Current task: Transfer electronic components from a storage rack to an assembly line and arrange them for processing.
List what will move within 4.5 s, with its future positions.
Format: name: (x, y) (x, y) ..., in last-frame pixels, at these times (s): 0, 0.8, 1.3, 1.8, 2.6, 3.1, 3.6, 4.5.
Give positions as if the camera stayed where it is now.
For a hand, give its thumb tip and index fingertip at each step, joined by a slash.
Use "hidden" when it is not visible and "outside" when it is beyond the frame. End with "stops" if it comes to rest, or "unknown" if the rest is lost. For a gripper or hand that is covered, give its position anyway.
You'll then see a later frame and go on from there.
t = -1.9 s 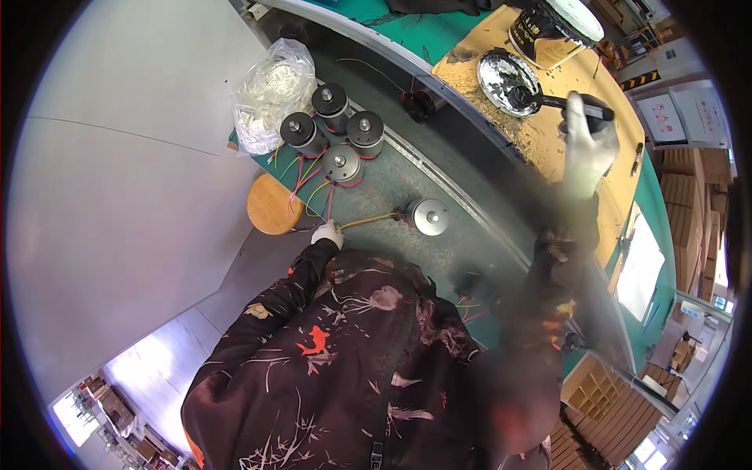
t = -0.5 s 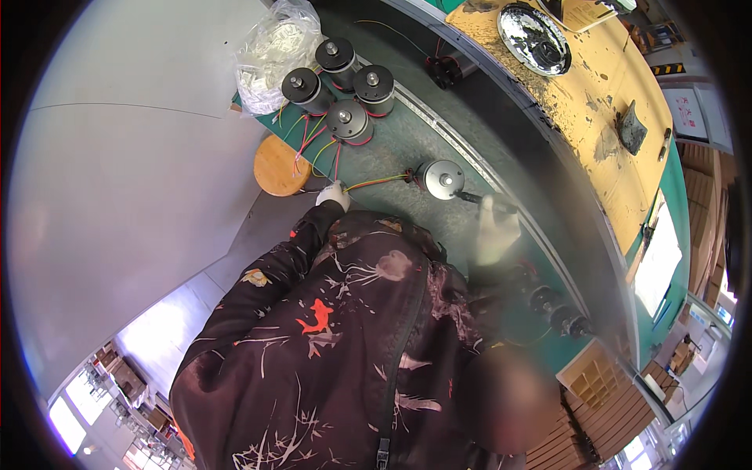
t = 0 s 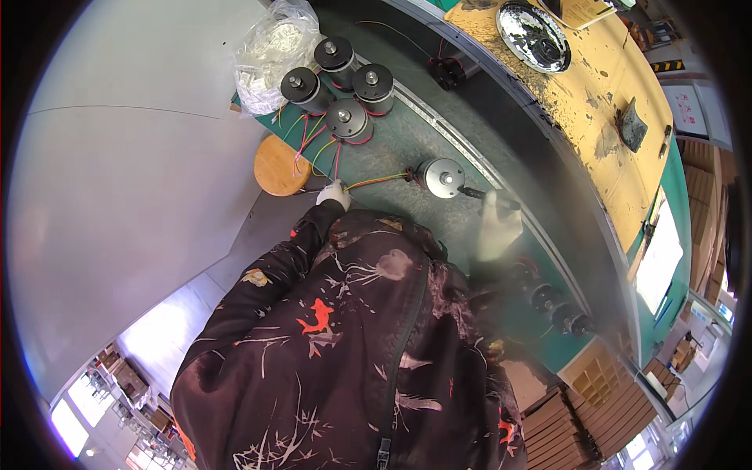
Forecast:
black-handled paint brush: (488, 197) (514, 244) (506, 278) (525, 352) (617, 204) (599, 59) (585, 53) (597, 57)
gray cylindrical motor with wires: (441, 177) (449, 177) (425, 125) stops
gray cylindrical motor with wires: (489, 259) (489, 259) (489, 259) (520, 280) (458, 204) (457, 197) stops
left hand: (345, 190)/(342, 187) (445, 194)/(448, 152) (421, 141)/(430, 101) (501, 293)/(528, 266) (442, 215)/(462, 182) (338, 204)/(328, 202) (333, 210)/(325, 213) (332, 214)/(325, 217)
right hand: (493, 191)/(495, 196) (531, 246)/(525, 246) (535, 301)/(527, 295) (542, 357)/(537, 348) (623, 194)/(621, 190) (580, 33)/(580, 49) (588, 40)/(592, 56) (598, 43)/(603, 56)

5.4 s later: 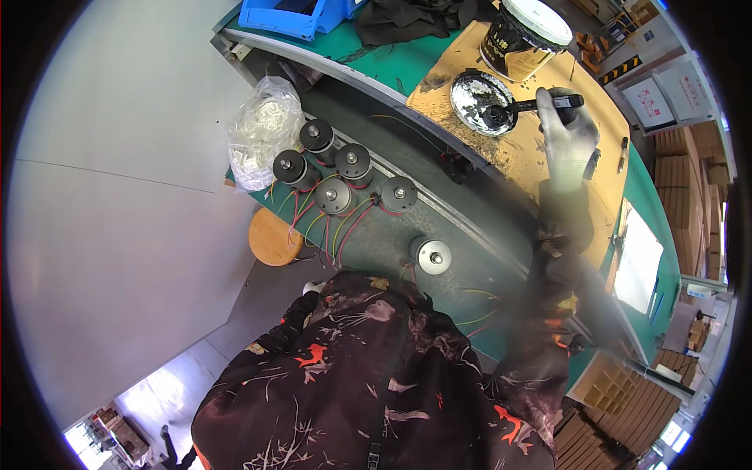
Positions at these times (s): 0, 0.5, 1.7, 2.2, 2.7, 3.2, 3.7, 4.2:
black-handled paint brush: (538, 105) (534, 110) (471, 240) (449, 238) (453, 242) (458, 238) (484, 243) (471, 247)
right hand: (538, 95)/(544, 103) (535, 97)/(543, 107) (473, 226)/(478, 237) (450, 231)/(455, 242) (449, 235)/(453, 241) (463, 230)/(465, 239) (506, 236)/(495, 246) (471, 237)/(474, 241)

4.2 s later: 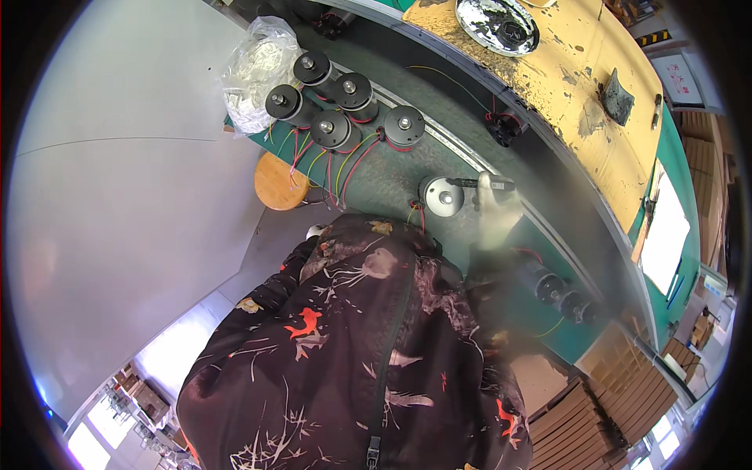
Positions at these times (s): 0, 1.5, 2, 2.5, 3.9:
black-handled paint brush: (479, 183) (475, 181) (643, 122) (640, 124) (635, 140)
left hand: (326, 226)/(321, 233) (326, 228)/(324, 233) (327, 226)/(321, 232) (326, 222)/(319, 228) (330, 202)/(325, 206)
right hand: (479, 172)/(482, 177) (478, 173)/(480, 177) (659, 123)/(652, 127) (652, 118)/(650, 129) (649, 136)/(644, 131)

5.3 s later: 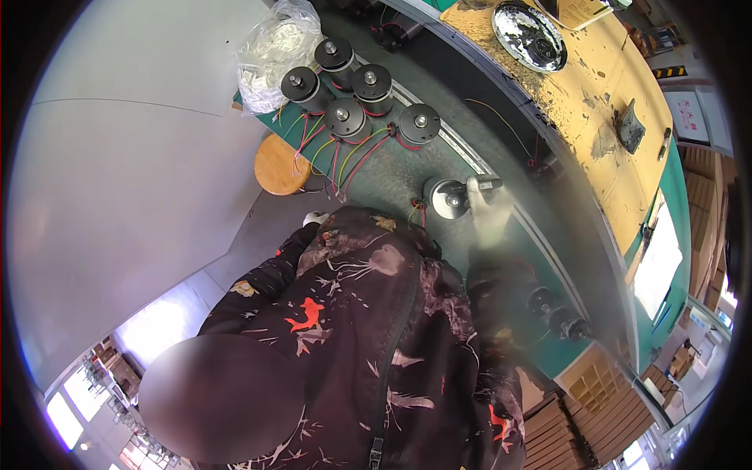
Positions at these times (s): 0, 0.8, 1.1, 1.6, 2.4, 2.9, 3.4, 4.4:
black-handled paint brush: (475, 188) (489, 190) (495, 194) (521, 268) (512, 288) (550, 337) (546, 340) (515, 301)
gray cylindrical motor with wires: (447, 197) (447, 197) (447, 197) (443, 194) (396, 156) stops
gray cylindrical motor with wires: (548, 166) (548, 166) (548, 166) (548, 166) (548, 166) (548, 166) (582, 229) (503, 231)
left hand: (329, 214)/(324, 216) (334, 200)/(329, 202) (376, 190)/(369, 176) (446, 212)/(440, 169) (394, 199)/(398, 183) (521, 207)/(541, 185) (533, 201)/(538, 191) (482, 219)/(492, 187)
right hand: (471, 180)/(476, 186) (498, 182)/(498, 185) (506, 191)/(506, 194) (538, 265)/(524, 264) (526, 294)/(516, 291) (558, 351)/(554, 342) (552, 355)/(548, 345) (533, 313)/(523, 307)

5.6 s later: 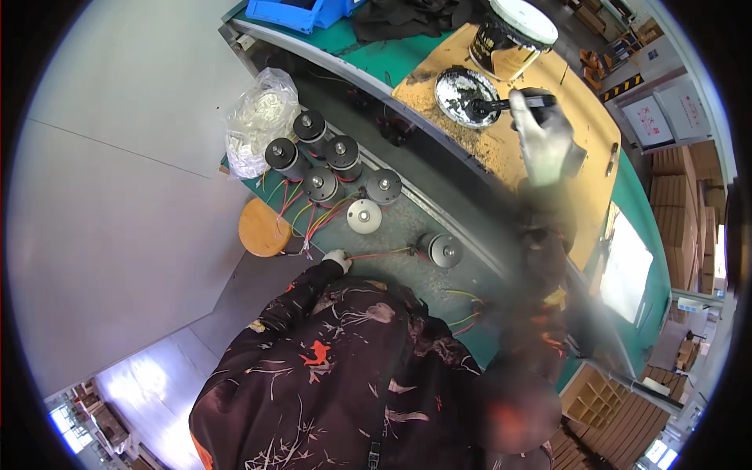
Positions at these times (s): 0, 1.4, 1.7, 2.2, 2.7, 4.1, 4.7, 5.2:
black-handled paint brush: (512, 105) (476, 239) (519, 230) (519, 106) (466, 238) (561, 185) stops
gray cylindrical motor with wires: (364, 216) (364, 216) (364, 216) (364, 216) (364, 216) (364, 216) (365, 219) (349, 228)
gray cylindrical motor with wires: (439, 249) (439, 249) (439, 249) (439, 249) (439, 249) (439, 249) (430, 243) (380, 361)
left hand: (351, 261)/(349, 259) (345, 263)/(342, 259) (343, 266)/(341, 262) (346, 266)/(343, 262) (344, 265)/(340, 261) (406, 276)/(402, 242) (343, 213)/(355, 223) (389, 199)/(379, 204)
right hand: (516, 98)/(521, 104) (480, 230)/(484, 234) (520, 209)/(522, 207) (515, 96)/(520, 101) (466, 230)/(470, 232) (537, 199)/(563, 189) (440, 238)/(436, 230) (387, 374)/(392, 367)

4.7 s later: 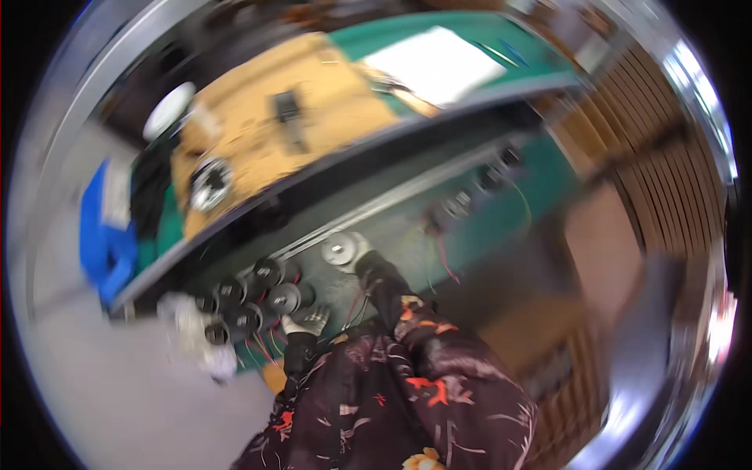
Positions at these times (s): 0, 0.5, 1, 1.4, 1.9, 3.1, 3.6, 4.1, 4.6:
gray cylindrical motor with wires: (289, 298) (296, 308) (354, 308) (511, 310) (594, 324) (584, 334) stops
gray cylindrical motor with wires: (343, 249) (439, 339) (476, 451) (511, 435) (574, 360) (570, 353) (566, 346) stops
left hand: (293, 310)/(306, 304) (299, 266)/(302, 275) (333, 292)/(330, 285) (506, 307)/(503, 302) (587, 329)/(586, 324) (570, 367)/(567, 358) (561, 342)/(558, 335) (558, 336)/(553, 332) (568, 327)/(567, 324)
right hand: (342, 239)/(338, 238) (455, 337)/(452, 329) (489, 464)/(490, 450) (525, 444)/(523, 434) (582, 364)/(576, 359) (577, 350)/(572, 353) (566, 357)/(573, 351) (547, 352)/(551, 349) (576, 352)/(580, 352)

